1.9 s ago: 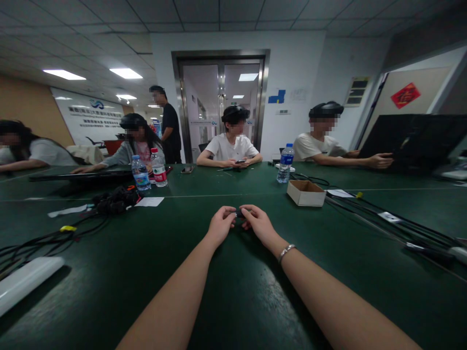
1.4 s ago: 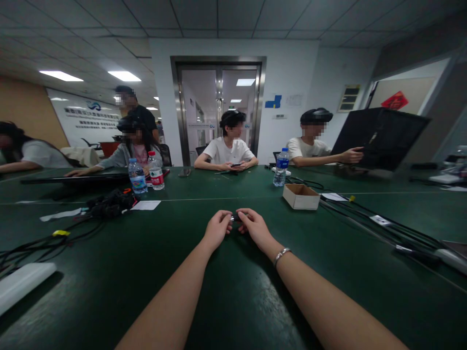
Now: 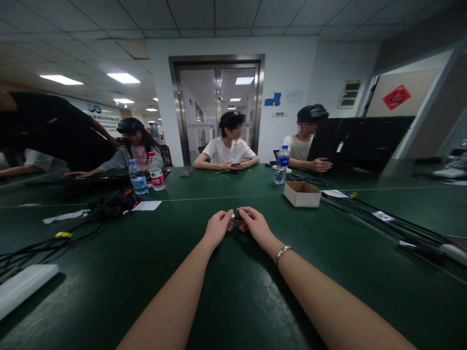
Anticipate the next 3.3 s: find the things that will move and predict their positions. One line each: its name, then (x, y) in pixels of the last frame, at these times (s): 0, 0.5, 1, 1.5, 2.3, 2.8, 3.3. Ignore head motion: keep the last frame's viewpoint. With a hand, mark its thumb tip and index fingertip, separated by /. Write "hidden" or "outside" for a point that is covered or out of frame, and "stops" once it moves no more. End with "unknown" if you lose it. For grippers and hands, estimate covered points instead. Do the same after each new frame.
left hand: (234, 211)/(232, 218) (232, 210)/(231, 216) (236, 213)/(231, 217) (233, 209)/(232, 218) (233, 211)/(232, 219) (229, 207)/(229, 219) (230, 211)/(226, 211)

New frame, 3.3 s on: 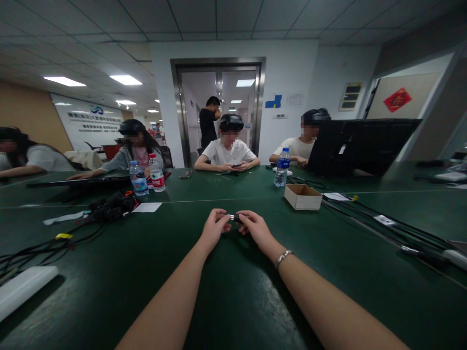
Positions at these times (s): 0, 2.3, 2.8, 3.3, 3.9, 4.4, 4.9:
black connector with metal tip: (237, 218) hidden (67, 259) stops
black connector with metal tip: (425, 257) hidden (267, 238) (231, 228) (241, 227) stops
right hand: (239, 216)/(237, 215) (360, 249)/(351, 245) (267, 236)/(261, 232) (236, 235)/(230, 228) (245, 232)/(237, 220) (238, 230)/(237, 223) (239, 229)/(233, 221)

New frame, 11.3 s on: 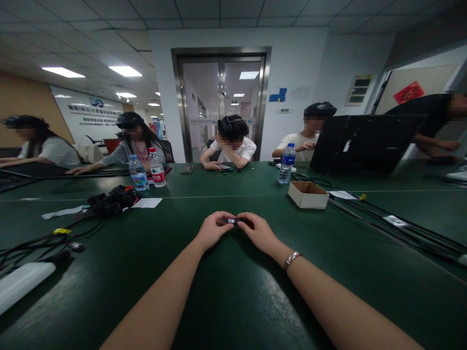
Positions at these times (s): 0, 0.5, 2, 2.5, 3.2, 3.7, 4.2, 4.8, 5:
left hand: (233, 226)/(234, 219) (233, 221)/(233, 221) (233, 222)/(232, 218) (234, 223)/(233, 219) (232, 217)/(232, 224) (234, 218)/(232, 227) (231, 216)/(230, 227) (231, 215)/(230, 225) (234, 223)/(234, 218)

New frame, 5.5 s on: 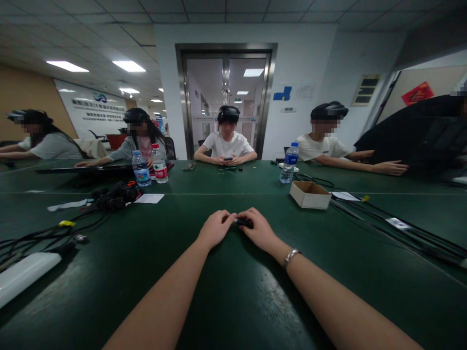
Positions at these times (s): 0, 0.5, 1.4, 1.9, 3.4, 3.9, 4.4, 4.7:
left hand: (235, 215)/(233, 222) (233, 214)/(229, 226) (233, 212)/(229, 225) (232, 213)/(228, 228) (230, 210)/(230, 227) (233, 212)/(233, 213) (246, 239)/(234, 234) (229, 242)/(226, 233)

